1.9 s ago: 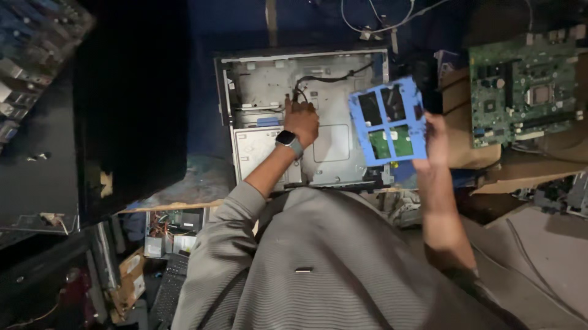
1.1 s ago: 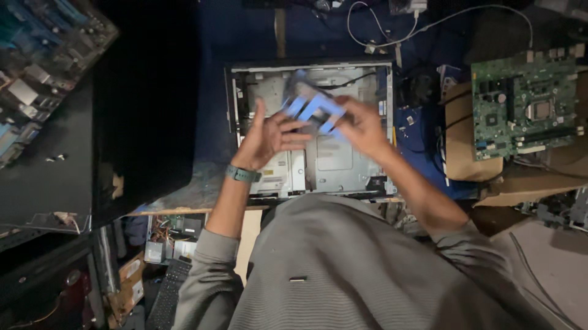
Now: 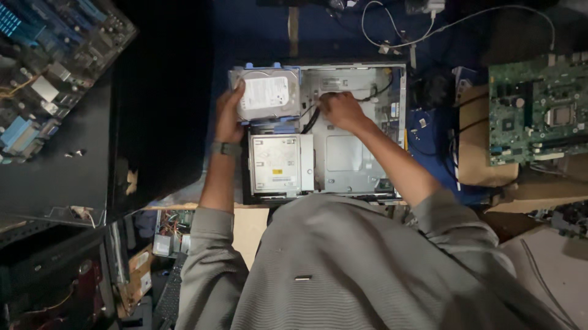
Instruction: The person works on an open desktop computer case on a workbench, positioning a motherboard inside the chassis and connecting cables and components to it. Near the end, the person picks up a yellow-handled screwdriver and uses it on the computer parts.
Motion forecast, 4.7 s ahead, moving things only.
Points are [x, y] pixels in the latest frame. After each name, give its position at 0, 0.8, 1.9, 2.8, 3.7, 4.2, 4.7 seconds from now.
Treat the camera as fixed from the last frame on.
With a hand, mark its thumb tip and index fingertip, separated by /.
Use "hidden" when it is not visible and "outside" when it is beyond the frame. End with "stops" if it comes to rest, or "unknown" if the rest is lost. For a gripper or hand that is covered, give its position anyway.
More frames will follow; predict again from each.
hard drive in blue caddy: [267, 94] [283, 95] [259, 86] [288, 92] [292, 90] stops
black cable bundle: [360, 99] [341, 81] [345, 85] [345, 78] stops
left hand: [242, 81]/[250, 77] [264, 74]/[267, 77] [226, 71]/[238, 67] [268, 70]/[272, 71] [270, 96]/[266, 87] [272, 106]/[269, 93] [267, 111]/[269, 102]
right hand: [316, 102]/[320, 104] [302, 76]/[300, 77] [310, 107]/[304, 103] [308, 81]/[306, 92] [316, 74]/[310, 81] stops

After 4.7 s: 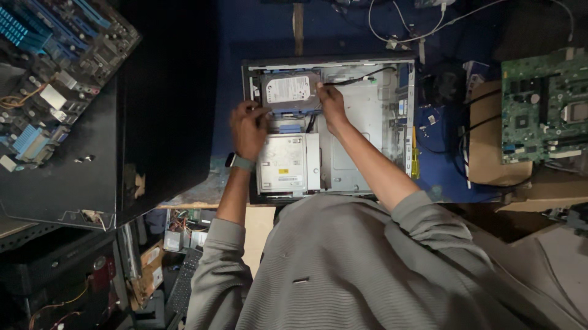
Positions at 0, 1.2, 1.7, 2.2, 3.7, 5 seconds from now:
hard drive in blue caddy: [290, 91] [334, 78] [298, 88] [302, 89] [294, 93] [292, 90]
left hand: [267, 115]/[269, 107] [245, 95]/[244, 87] [255, 93]/[253, 83] [258, 98]/[250, 77] [266, 88]/[259, 58] [269, 96]/[260, 56]
right hand: [315, 75]/[311, 85] [348, 86]/[350, 73] [314, 89]/[316, 78] [318, 90]/[320, 83] [313, 87]/[309, 87] [310, 83]/[310, 78]

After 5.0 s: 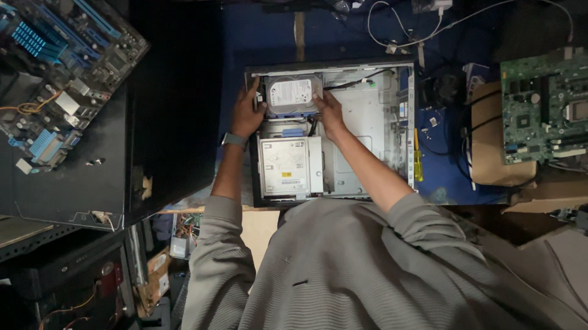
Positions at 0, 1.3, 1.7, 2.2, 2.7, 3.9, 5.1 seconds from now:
left hand: [271, 100]/[261, 63] [269, 103]/[240, 61] [273, 102]/[238, 61] [283, 117]/[243, 62] [277, 112]/[242, 67] [276, 111]/[242, 68] [278, 108]/[237, 65]
right hand: [309, 87]/[310, 83] [304, 93]/[316, 81] [315, 91]/[316, 88] [300, 109]/[303, 92] [295, 113]/[294, 114] [297, 119]/[293, 115] [314, 103]/[322, 84]

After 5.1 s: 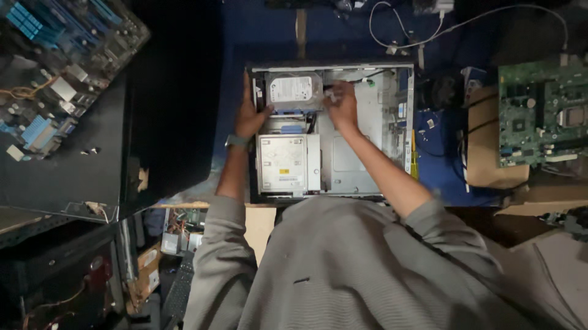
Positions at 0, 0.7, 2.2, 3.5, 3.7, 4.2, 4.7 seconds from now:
left hand: [279, 102]/[240, 57] [281, 97]/[242, 69] [270, 95]/[260, 86] [250, 162]/[248, 157] [248, 162]/[248, 157] [247, 157]/[247, 152] [250, 156]/[254, 153]
right hand: [315, 98]/[323, 79] [304, 98]/[308, 87] [310, 92]/[311, 90] [384, 181]/[408, 169] [383, 181]/[406, 168] [497, 149]/[507, 142] outside

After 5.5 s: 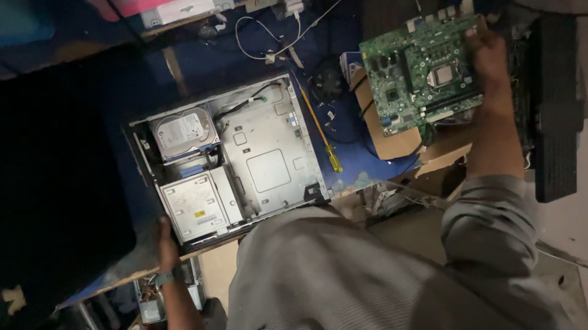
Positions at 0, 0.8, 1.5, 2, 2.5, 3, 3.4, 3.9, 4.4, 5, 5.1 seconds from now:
green motherboard: [424, 73] [434, 49] [270, 127] [253, 156] [270, 161] [274, 173] [249, 173] [249, 156] [263, 153] [271, 158] [272, 161]
left hand: [163, 215]/[171, 208] [180, 201]/[165, 187] [247, 190]/[244, 170] [215, 191]/[209, 168] [227, 187]/[225, 169] [236, 203]/[233, 185] [221, 197]/[215, 182] [228, 176]/[220, 161] [241, 171]/[229, 153] [246, 174]/[237, 159] [246, 175]/[238, 159]
right hand: [469, 30]/[473, 21] [521, 23]/[511, 44] [324, 166]/[307, 154] [317, 181]/[332, 154] [306, 171]/[309, 158] [313, 178]/[315, 170] [316, 165]/[320, 148] [333, 162]/[336, 151] [336, 161]/[337, 151] [293, 148]/[292, 129] [276, 147]/[272, 123]

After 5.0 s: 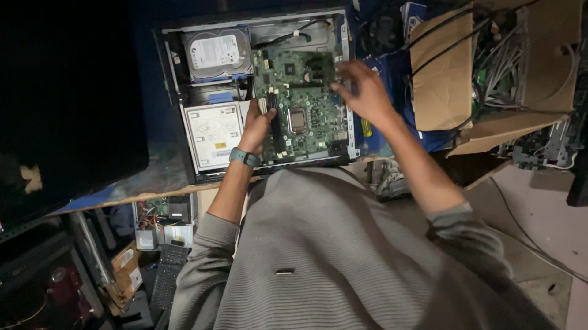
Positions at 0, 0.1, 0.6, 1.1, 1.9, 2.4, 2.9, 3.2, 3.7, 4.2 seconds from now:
left hand: [274, 112]/[267, 94] [274, 112]/[269, 94] [277, 108]/[268, 87] [277, 105]/[259, 89] [269, 129]/[260, 108] [278, 130]/[263, 103] [275, 128]/[261, 103] [267, 124]/[256, 102] [271, 130]/[260, 108] [268, 124]/[256, 103]
right hand: [335, 88]/[339, 66] [317, 84]/[318, 56] [277, 71]/[279, 52] [273, 54]/[280, 53] [273, 56]/[280, 54] [274, 54]/[282, 49] [272, 56]/[283, 59] [271, 56]/[280, 56] [273, 62]/[280, 62] [272, 51]/[279, 41]

